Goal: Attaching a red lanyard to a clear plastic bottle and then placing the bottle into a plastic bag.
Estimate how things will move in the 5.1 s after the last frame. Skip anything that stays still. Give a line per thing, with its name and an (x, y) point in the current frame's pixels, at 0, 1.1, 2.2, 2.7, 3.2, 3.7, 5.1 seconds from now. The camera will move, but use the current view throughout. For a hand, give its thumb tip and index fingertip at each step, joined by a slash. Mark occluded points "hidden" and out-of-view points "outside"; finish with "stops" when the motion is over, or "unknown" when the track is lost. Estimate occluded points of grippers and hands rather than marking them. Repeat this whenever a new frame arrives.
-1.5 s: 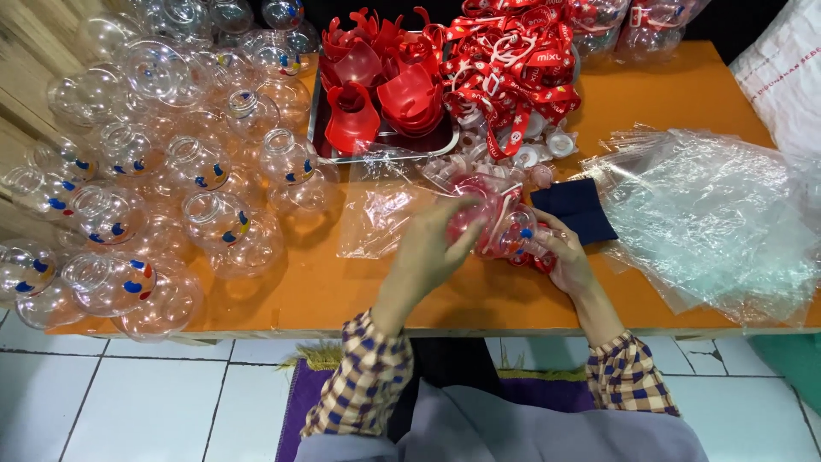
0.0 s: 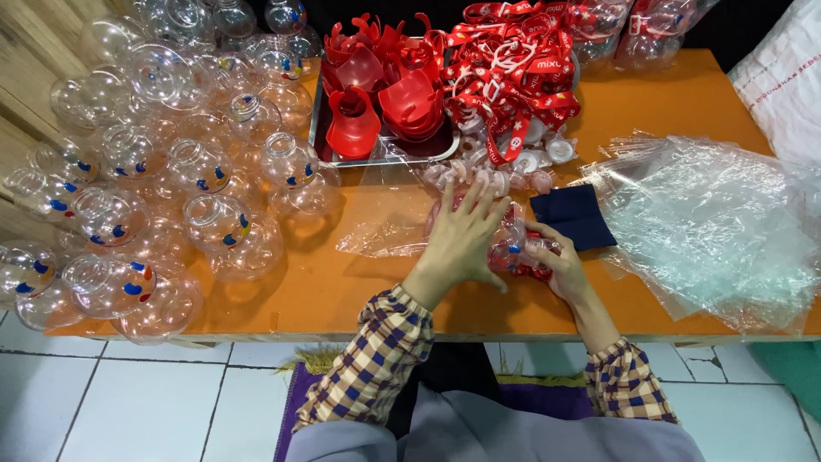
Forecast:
clear snowman bottle with red cape and lanyard: (498, 234) (482, 233) (472, 229) (466, 224) (464, 223) stops
clear plastic bag: (417, 223) (428, 226) (434, 223) stops
left hand: (504, 294)/(508, 200) (497, 288)/(517, 206) (511, 284)/(516, 224) (464, 254)/(471, 248) (501, 270)/(506, 267) (491, 276)/(492, 267) (499, 277)/(505, 247)
right hand: (525, 249)/(520, 221) (524, 240)/(520, 223) (515, 224)/(508, 232) (498, 207)/(491, 229) (506, 206)/(495, 232) (506, 208)/(501, 232) (503, 224)/(497, 235)

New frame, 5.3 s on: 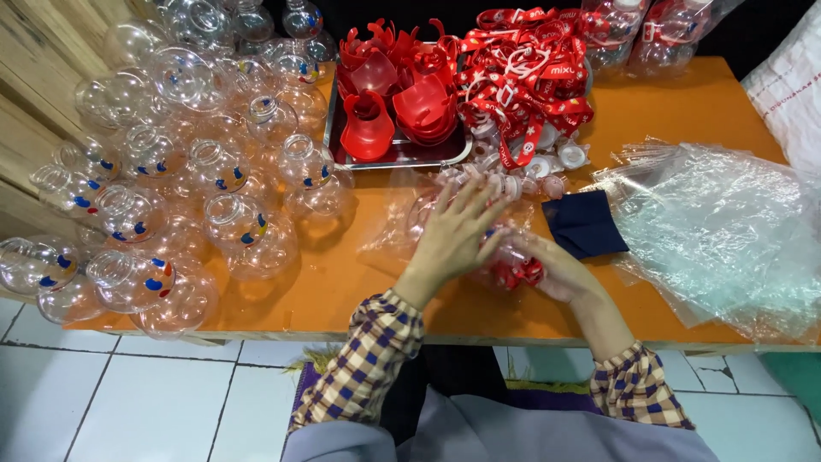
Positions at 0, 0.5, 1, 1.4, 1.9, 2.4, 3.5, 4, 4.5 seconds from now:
clear snowman bottle with red cape and lanyard: (477, 234) (462, 232) (466, 233) (486, 229) (475, 227) (474, 229) (526, 210) (476, 216) (477, 220)
clear plastic bag: (454, 227) (456, 228) (463, 231) (489, 225) (479, 223) (479, 225) (530, 193) (482, 200) (483, 199)
left hand: (511, 230)/(511, 198) (550, 262)/(536, 247) (574, 283)/(566, 256) (411, 206)/(355, 194) (423, 225)/(440, 204) (439, 230)/(443, 216) (443, 252)/(415, 219) (487, 260)/(445, 187) (479, 259)/(441, 191)
right hand: (509, 238)/(496, 231) (520, 244)/(504, 229) (522, 251)/(508, 228) (534, 246)/(521, 225) (519, 257)/(506, 215) (515, 241)/(497, 219) (527, 216)/(537, 169) (475, 221)/(471, 176) (505, 189)/(508, 166)

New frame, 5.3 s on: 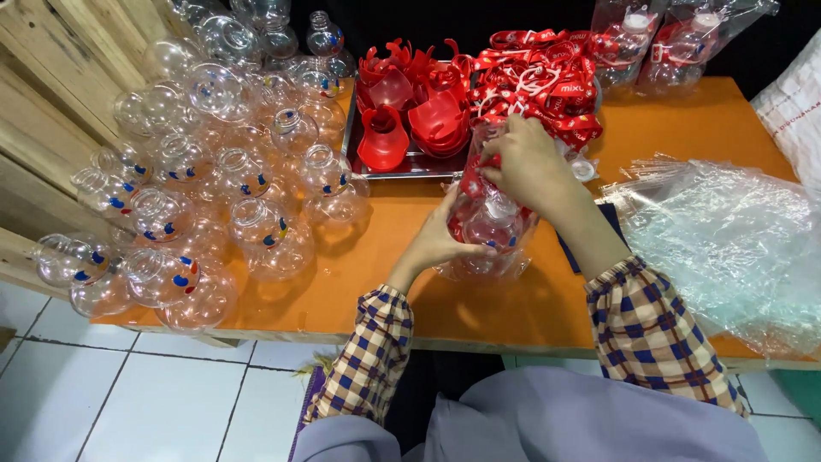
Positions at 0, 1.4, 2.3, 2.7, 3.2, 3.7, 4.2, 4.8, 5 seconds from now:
left hand: (491, 258)/(468, 183) (493, 251)/(468, 173) (494, 255)/(469, 177) (494, 257)/(469, 177) (497, 254)/(470, 174) (493, 259)/(465, 173) (503, 249)/(470, 161) (491, 244)/(458, 162) (490, 239)/(454, 161)
right hand: (488, 178)/(491, 164) (458, 184)/(477, 195) (450, 151)/(467, 182) (456, 157)/(491, 217) (472, 159)/(488, 201) (556, 204)/(571, 150) (567, 178)/(563, 174) (551, 198)/(548, 172) (534, 198)/(535, 180)

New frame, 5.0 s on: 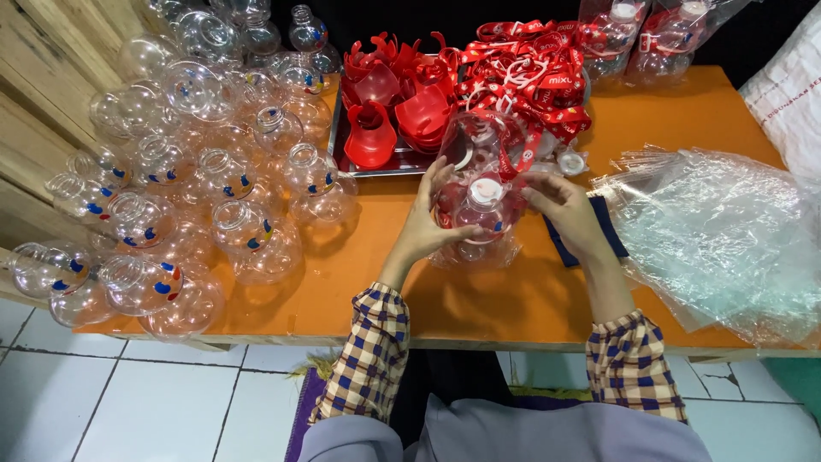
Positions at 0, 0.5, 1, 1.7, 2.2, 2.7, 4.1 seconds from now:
left hand: (478, 236)/(440, 157) (470, 227)/(450, 165) (447, 170)/(447, 157) (423, 165)/(426, 153) (425, 164)/(434, 155) (424, 156)/(434, 147) (431, 165)/(421, 150)
right hand: (522, 193)/(522, 175) (523, 192)/(522, 167) (552, 156)/(547, 151) (551, 169)/(555, 150) (558, 175)/(562, 177) (559, 168)/(559, 174) (545, 169)/(563, 152)

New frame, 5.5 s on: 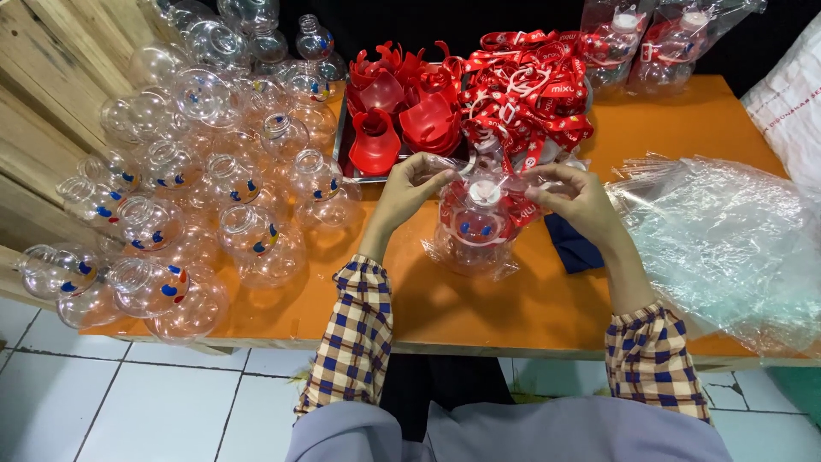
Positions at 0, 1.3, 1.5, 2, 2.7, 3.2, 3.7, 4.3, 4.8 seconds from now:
left hand: (454, 177)/(451, 169) (457, 191)/(456, 178) (454, 194)/(453, 169) (449, 185)/(451, 182) (440, 187)/(443, 184) (444, 198)/(443, 183) (439, 195)/(440, 187) stops
right hand: (522, 197)/(523, 175) (530, 216)/(531, 167) (544, 210)/(544, 183) (541, 188)/(545, 183) (552, 191)/(555, 182) (550, 197)/(553, 181) (550, 196)/(550, 187) (556, 189)/(555, 184) (554, 191)/(555, 183)

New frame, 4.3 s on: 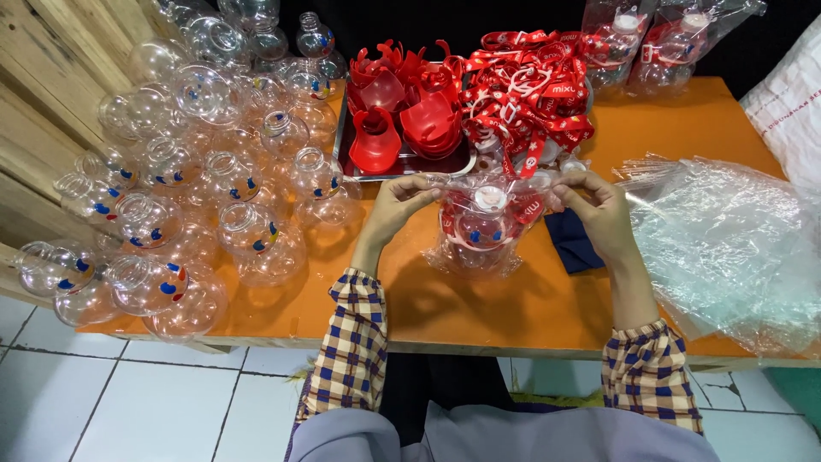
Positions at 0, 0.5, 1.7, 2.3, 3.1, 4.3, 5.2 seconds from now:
clear snowman bottle with red cape and lanyard: (480, 228) (480, 228) (480, 228) (486, 234) (485, 232) (660, 99) (655, 68)
clear plastic bag: (484, 222) (484, 221) (483, 224) (487, 227) (486, 225) (664, 102) (663, 68)
left hand: (442, 195)/(441, 189) (440, 193)/(439, 186) (435, 223)/(438, 197) (470, 258)/(451, 215) (476, 267)/(458, 219) (513, 135)/(490, 102) (467, 154)/(458, 135)
right hand: (556, 188)/(555, 183) (555, 189)/(555, 182) (507, 257)/(541, 231) (470, 275)/(526, 238) (461, 279)/(519, 238) (573, 147)/(666, 120) (606, 111)/(683, 81)

